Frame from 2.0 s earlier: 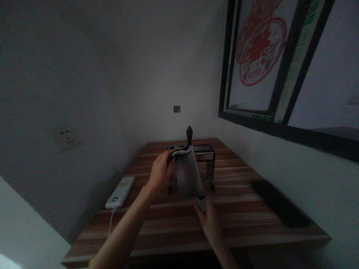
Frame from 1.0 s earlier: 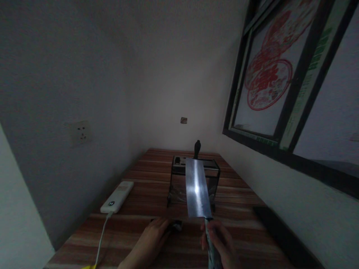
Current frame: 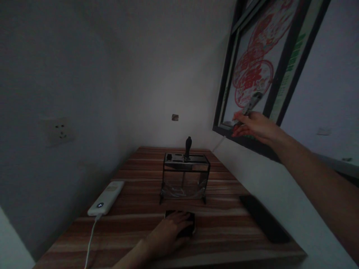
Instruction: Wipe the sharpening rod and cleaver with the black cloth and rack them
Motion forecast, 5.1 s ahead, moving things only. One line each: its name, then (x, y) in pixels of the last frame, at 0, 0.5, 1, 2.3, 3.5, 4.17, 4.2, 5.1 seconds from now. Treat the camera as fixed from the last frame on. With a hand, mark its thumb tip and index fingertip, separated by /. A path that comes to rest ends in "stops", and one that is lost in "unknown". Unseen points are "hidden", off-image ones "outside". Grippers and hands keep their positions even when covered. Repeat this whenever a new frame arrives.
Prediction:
steel cleaver: (206, 147) (212, 129) (200, 131) (199, 146) (194, 168) (194, 170) (194, 170) (204, 168)
metal knife rack with sharpening rod: (185, 177) (185, 177) (185, 177) (185, 177) (185, 177) (185, 177) (185, 178) (195, 175)
left hand: (187, 241)/(196, 223) (178, 210)/(182, 202) (159, 185)/(160, 183) (160, 187)/(161, 185) (160, 189)/(161, 185) (164, 174)/(162, 163) (164, 174)/(162, 163) (178, 176)/(176, 164)

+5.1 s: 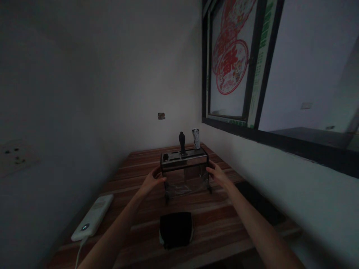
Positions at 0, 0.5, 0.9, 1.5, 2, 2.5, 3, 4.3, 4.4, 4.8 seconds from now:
steel cleaver: (193, 164) (210, 157) (213, 158) stops
black cloth: (176, 229) (176, 229) (176, 229) (176, 229) (176, 229) (200, 216) (220, 204) stops
metal knife rack with sharpening rod: (186, 173) (203, 166) (206, 166) stops
left hand: (166, 178)/(164, 165) (186, 170)/(183, 157) (190, 168)/(186, 157) (173, 179)/(173, 173) (168, 218)/(168, 212) (187, 213)/(189, 204) (205, 204)/(210, 202) (167, 190)/(168, 196) stops
right hand: (206, 169)/(203, 159) (223, 163)/(220, 158) (226, 163)/(223, 159) (237, 165)/(238, 160) (183, 219)/(185, 212) (205, 204)/(203, 198) (223, 197)/(220, 191) (163, 193)/(166, 207) stops

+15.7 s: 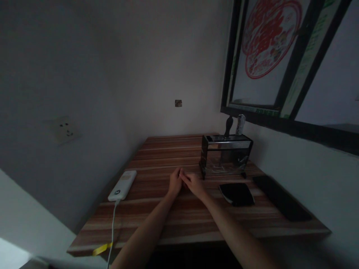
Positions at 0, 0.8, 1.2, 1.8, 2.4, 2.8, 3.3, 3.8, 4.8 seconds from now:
steel cleaver: (233, 149) (233, 149) (233, 149) (234, 149) (213, 141) (174, 143) (166, 150) stops
metal knife rack with sharpening rod: (225, 155) (225, 155) (226, 156) (227, 156) (204, 150) (165, 152) (157, 159) stops
left hand: (183, 170)/(183, 175) (200, 154)/(193, 147) (214, 154)/(200, 141) (211, 154)/(206, 141) (187, 148)/(185, 135) (145, 149)/(148, 140) (137, 157)/(141, 147) (139, 155)/(141, 146) (227, 190)/(222, 180)
right hand: (180, 175)/(183, 186) (264, 154)/(267, 151) (252, 152)/(248, 142) (246, 152)/(240, 144) (223, 145)/(218, 134) (182, 147)/(180, 133) (173, 153)/(172, 139) (173, 153)/(173, 139) (238, 189)/(236, 182)

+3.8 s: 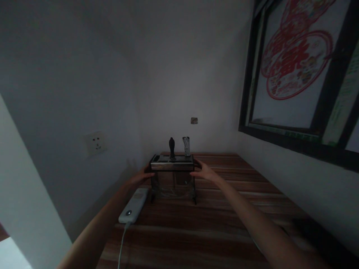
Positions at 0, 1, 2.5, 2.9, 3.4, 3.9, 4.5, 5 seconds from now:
black cloth: (270, 242) (273, 243) (170, 218) stops
left hand: (156, 174)/(158, 163) (258, 233)/(250, 216) (205, 217)/(208, 221) (214, 232)/(219, 242) (216, 235)/(224, 232) stops
right hand: (190, 175)/(190, 159) (274, 233)/(269, 222) (213, 206)/(209, 210) (209, 212)/(200, 216) (207, 214)/(201, 218) stops

